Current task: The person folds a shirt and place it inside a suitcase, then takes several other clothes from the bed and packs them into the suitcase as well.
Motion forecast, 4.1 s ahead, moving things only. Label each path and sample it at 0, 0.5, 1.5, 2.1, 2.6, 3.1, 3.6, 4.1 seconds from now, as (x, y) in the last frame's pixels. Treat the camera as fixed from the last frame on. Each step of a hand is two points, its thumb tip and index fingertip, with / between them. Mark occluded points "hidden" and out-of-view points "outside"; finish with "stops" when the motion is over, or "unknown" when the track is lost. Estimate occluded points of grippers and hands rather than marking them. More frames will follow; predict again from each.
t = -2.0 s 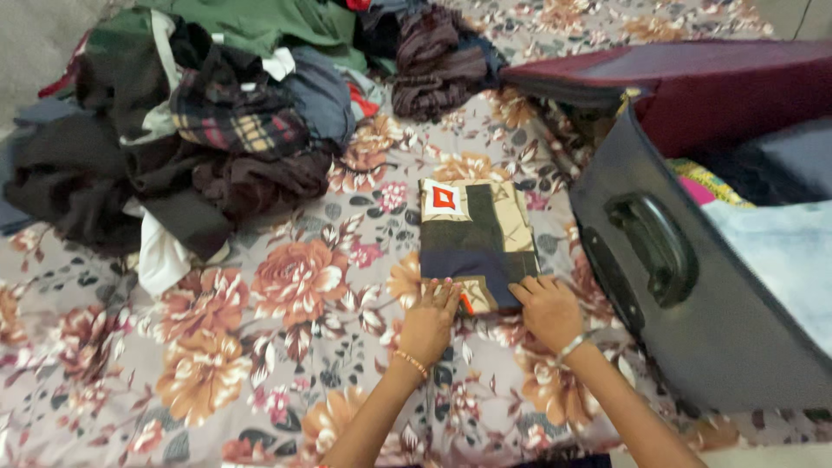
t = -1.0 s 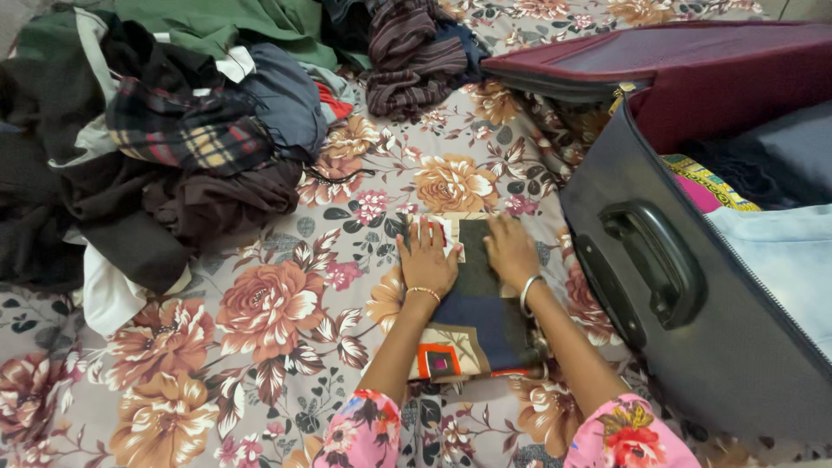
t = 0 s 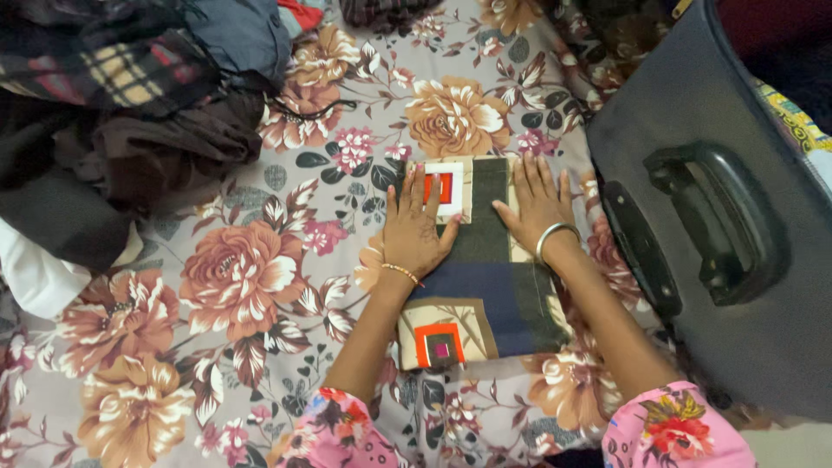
folded beige and navy patterned cloth: (478, 260) (478, 268) (478, 176) (471, 187) (469, 188) (460, 191) (464, 176) (475, 168)
left hand: (457, 217)/(433, 174) (421, 332)/(457, 294) (430, 177)/(411, 166) (417, 167)/(385, 148) (461, 189)/(456, 151) (461, 212)/(409, 173) (383, 189)/(369, 184) (418, 184)/(420, 190)
right hand: (497, 205)/(521, 158) (541, 312)/(499, 287) (528, 164)/(528, 163) (521, 165)/(542, 140) (468, 188)/(462, 159) (478, 195)/(516, 154) (519, 179)/(548, 168) (540, 171)/(533, 158)

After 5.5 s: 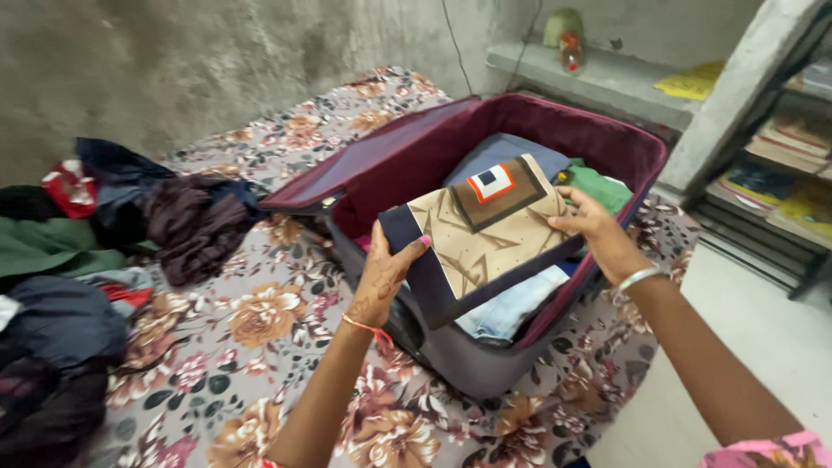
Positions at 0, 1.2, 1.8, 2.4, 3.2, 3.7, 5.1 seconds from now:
folded beige and navy patterned cloth: (478, 235) (478, 275) (473, 283) (478, 274) (490, 250) stops
left hand: (423, 237)/(409, 217) (462, 303)/(474, 242) (450, 339)/(453, 249) (481, 337)/(480, 258) (463, 314)/(461, 256) (325, 403)/(313, 347) (232, 403)/(218, 379)
right hand: (554, 218)/(543, 194) (475, 253)/(471, 207) (469, 288)/(459, 235) (491, 288)/(488, 234) (474, 303)/(469, 254) (331, 394)/(326, 346) (239, 394)/(233, 368)

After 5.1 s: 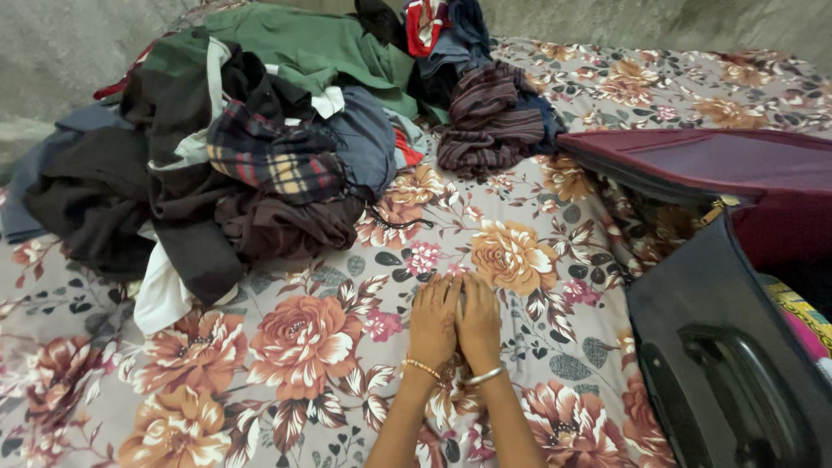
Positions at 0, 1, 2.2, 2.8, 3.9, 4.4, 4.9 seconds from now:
dark purple striped shirt: (489, 120) (489, 120) (491, 170) (493, 242) (492, 297) (485, 305) (502, 351)
left hand: (452, 305)/(455, 275) (472, 180)/(475, 152) (464, 265)/(457, 261) (468, 339)/(463, 316) (469, 382)/(465, 365) (469, 379)/(446, 343) (508, 395)/(493, 351)
right hand: (456, 299)/(466, 273) (479, 174)/(489, 150) (469, 262)/(474, 257) (474, 331)/(476, 327) (517, 338)/(529, 325) (530, 335)/(523, 328) (556, 345)/(545, 331)

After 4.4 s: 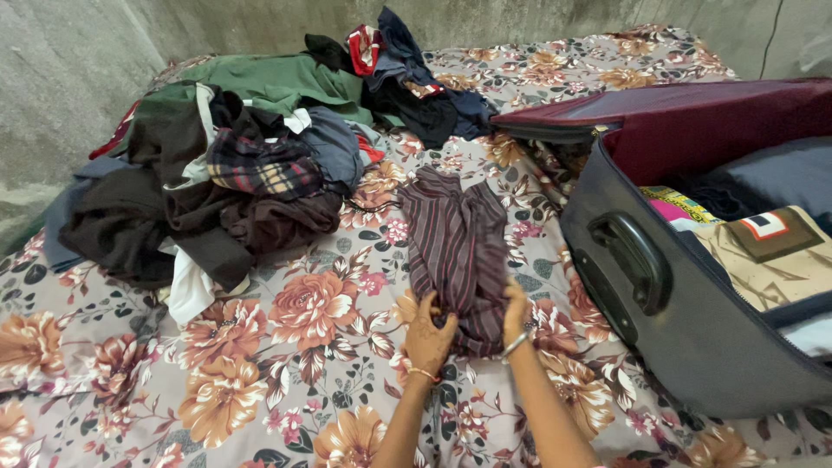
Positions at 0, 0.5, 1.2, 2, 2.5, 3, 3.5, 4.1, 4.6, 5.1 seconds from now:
dark purple striped shirt: (456, 257) (471, 281) (455, 297) (454, 277) (471, 261) (516, 325) (495, 339) (492, 265) (469, 286) (468, 293)
left hand: (452, 313)/(430, 291) (480, 311)/(464, 282) (429, 300)/(425, 297) (459, 280)/(446, 268) (471, 294)/(437, 273) (516, 343)/(510, 321) (500, 336)/(501, 321) (479, 291)/(438, 244) (463, 277)/(422, 252) (446, 229)/(425, 220)
right hand: (501, 283)/(495, 281) (516, 278)/(508, 271) (480, 271)/(485, 248) (464, 281)/(476, 264) (474, 276)/(496, 258) (471, 307)/(490, 286) (490, 284)/(516, 258) (497, 252)/(524, 226) (491, 234)/(486, 220) (510, 212)/(500, 219)

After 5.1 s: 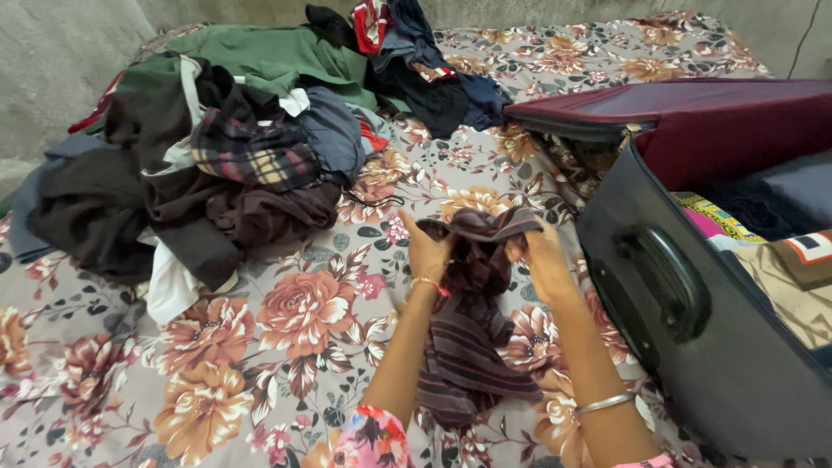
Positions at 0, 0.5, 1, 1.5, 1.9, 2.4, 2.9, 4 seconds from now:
dark purple striped shirt: (473, 306) (474, 291) (466, 298) (458, 303) (464, 287) (454, 265) (454, 258) (435, 284)
left hand: (450, 232)/(427, 220) (441, 217)/(412, 180) (416, 251)/(406, 254) (421, 276)/(394, 266) (395, 222)/(385, 228) (341, 201)/(342, 211) (346, 224)/(344, 215) (472, 221)/(464, 212)
right hand: (524, 221)/(512, 228) (512, 197)/(528, 177) (469, 266)/(484, 236) (452, 268)/(449, 259) (417, 220)/(417, 207) (404, 190)/(410, 185) (374, 220)/(376, 192) (486, 219)/(491, 207)

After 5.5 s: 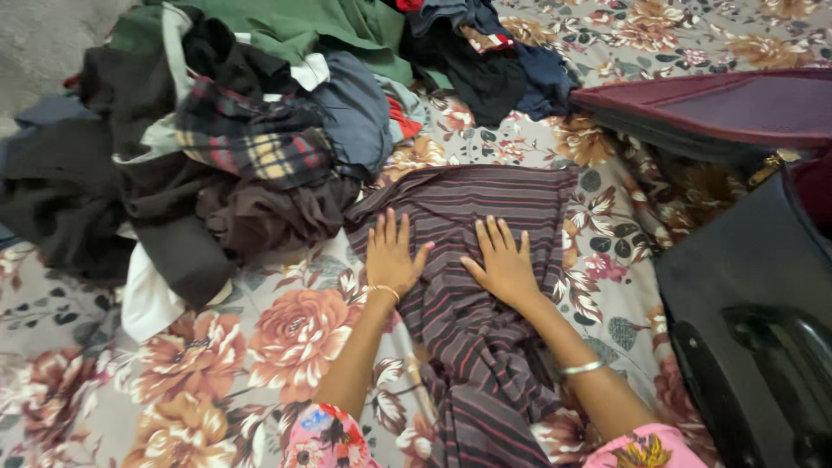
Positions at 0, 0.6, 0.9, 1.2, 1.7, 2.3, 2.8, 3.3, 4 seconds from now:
dark purple striped shirt: (465, 279) (476, 293) (476, 325) (476, 331) (476, 326) (462, 335) (459, 348) (446, 354) (438, 349)
left hand: (431, 244)/(402, 213) (447, 349)/(446, 321) (443, 403)/(458, 372) (414, 379)/(428, 365) (464, 447)/(419, 396) (371, 436)/(383, 417) outside/(247, 465) outside/(273, 459) outside/(235, 439)
right hand: (464, 263)/(481, 224) (492, 341)/(479, 319) (513, 409)/(500, 370) (573, 410)/(548, 381) (526, 441)/(540, 404) outside/(455, 430) outside outside outside

